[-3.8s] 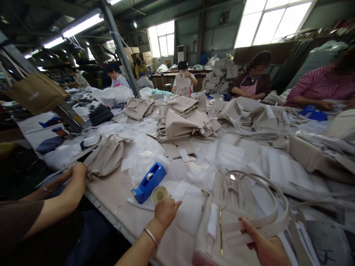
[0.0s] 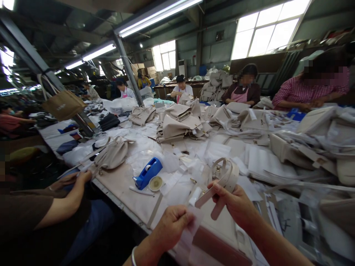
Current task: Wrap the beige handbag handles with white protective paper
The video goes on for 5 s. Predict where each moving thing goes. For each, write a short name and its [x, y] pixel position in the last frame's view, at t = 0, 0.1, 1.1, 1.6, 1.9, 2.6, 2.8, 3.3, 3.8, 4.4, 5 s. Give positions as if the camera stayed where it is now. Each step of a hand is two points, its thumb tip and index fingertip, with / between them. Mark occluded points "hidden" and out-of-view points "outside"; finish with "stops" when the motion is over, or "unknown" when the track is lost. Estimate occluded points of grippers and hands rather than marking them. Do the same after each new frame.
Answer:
beige handbag with long straps: [217, 218] [218, 218] [215, 217] [212, 217] [211, 214] [208, 215] [205, 211] [206, 198] [205, 198] [203, 203] [201, 211]
translucent white protective sleeve: [189, 231] [189, 230] [188, 234] [189, 237] [185, 229] [206, 232] [212, 231] [225, 212] [222, 214] [205, 228] [207, 228]
translucent white protective sleeve: hidden hidden hidden hidden hidden hidden [174, 193] [176, 191] [176, 188] [176, 198] [149, 204]
left hand: [194, 214]/[188, 229] [194, 214]/[190, 229] [196, 214]/[195, 227] [197, 219]/[196, 233] [195, 206]/[193, 218] [203, 220]/[203, 228] [201, 220]/[206, 227] [171, 188]/[170, 187] [172, 183]/[171, 185] [186, 191]/[183, 199] [154, 201]/[157, 209]
right hand: [215, 183]/[210, 188] [214, 183]/[210, 188] [202, 198]/[199, 198] [199, 197]/[192, 198] [208, 200]/[195, 208] [207, 194]/[199, 197] [203, 204]/[203, 213] [226, 187]/[223, 188] [224, 188]/[220, 189] [189, 207]/[187, 221] [200, 199]/[196, 198]

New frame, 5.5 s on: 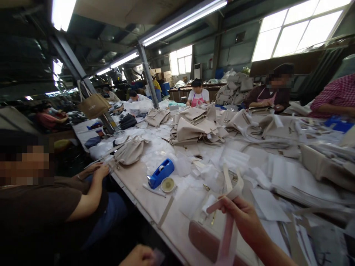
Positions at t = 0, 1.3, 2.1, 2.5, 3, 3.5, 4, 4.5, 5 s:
beige handbag with long straps: [219, 225] [229, 228] [228, 223] [227, 225] [228, 228] [228, 230] [224, 230] [224, 231] [225, 228]
translucent white protective sleeve: [227, 242] [231, 247] [207, 241] [203, 236] [206, 238] [207, 239] [198, 243] [201, 240] [204, 234]
translucent white protective sleeve: [157, 256] [203, 232] [203, 235] [198, 238] [202, 238] [200, 240] [193, 246] [196, 242] [199, 234]
left hand: [168, 246]/[161, 256] [209, 221]/[202, 232] [212, 217]/[217, 230] [207, 221]/[210, 232] [207, 225]/[209, 231] [208, 207]/[209, 209] [203, 216]/[204, 221] [207, 214]/[209, 217] [212, 206]/[214, 210]
right hand: [223, 199]/[223, 210] [222, 201]/[221, 210] [221, 214]/[210, 202] [229, 191]/[214, 186] [228, 189]/[217, 182] [214, 203]/[204, 187] [212, 200]/[201, 193] [220, 192]/[207, 189] [221, 191]/[210, 190]

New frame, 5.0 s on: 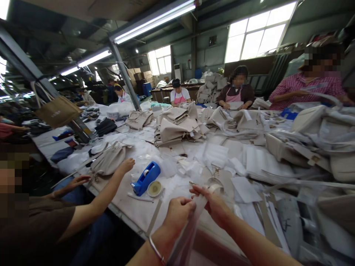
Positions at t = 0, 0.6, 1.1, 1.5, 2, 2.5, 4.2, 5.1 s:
beige handbag with long straps: [208, 222] [211, 211] [212, 208] [211, 208] [212, 208] [211, 212] [207, 204] [208, 205]
translucent white protective sleeve: [190, 233] [195, 215] [199, 209] [199, 214] [207, 214] [206, 215] [204, 205] [207, 210]
translucent white protective sleeve: [182, 235] [188, 217] [191, 208] [189, 214] [197, 212] [200, 215] [196, 205] [197, 208]
left hand: [195, 203]/[197, 206] [204, 192]/[204, 195] [208, 189]/[208, 188] [210, 185]/[208, 186] [204, 207]/[204, 210] [205, 236]/[207, 237] [210, 189]/[211, 188] [204, 191]/[205, 193]
right hand: [203, 187]/[194, 188] [208, 183]/[202, 186] [210, 183]/[206, 185] [204, 189]/[201, 192] [208, 186]/[209, 187] [202, 183]/[201, 184] [215, 188]/[219, 183] [214, 198]/[212, 196]

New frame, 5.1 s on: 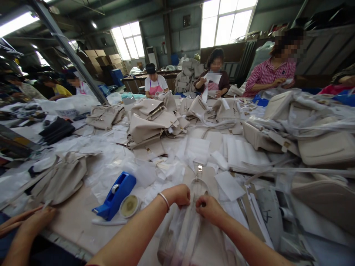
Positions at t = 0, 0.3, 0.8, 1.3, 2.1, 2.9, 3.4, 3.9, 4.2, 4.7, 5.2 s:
beige handbag with long straps: [193, 222] [192, 221] [193, 223] [192, 221] [194, 221] [192, 224] [194, 225] [195, 229] [194, 240] [193, 252] [196, 255]
translucent white protective sleeve: [191, 231] [191, 231] [191, 234] [192, 232] [199, 226] [200, 229] [199, 230] [196, 236] [194, 248] outside outside
translucent white protective sleeve: [180, 231] [180, 231] [180, 234] [180, 232] [184, 226] [186, 229] [185, 232] [184, 234] [183, 249] outside outside
left hand: [187, 205]/[189, 206] [191, 202]/[192, 202] [190, 200]/[191, 199] [191, 199]/[193, 201] [194, 193]/[194, 194] [191, 198]/[193, 199] [194, 194]/[195, 193] [187, 221]/[180, 223] [184, 230]/[181, 235] [187, 251]/[189, 256] [197, 255]/[201, 250]
right hand: [199, 210]/[196, 208] [200, 210]/[195, 199] [200, 211]/[196, 203] [201, 207]/[197, 200] [207, 194]/[204, 195] [202, 199]/[205, 200] [207, 197]/[205, 199] [210, 203]/[211, 201] [195, 230]/[192, 232] [186, 218]/[186, 220] [187, 226]/[187, 220]

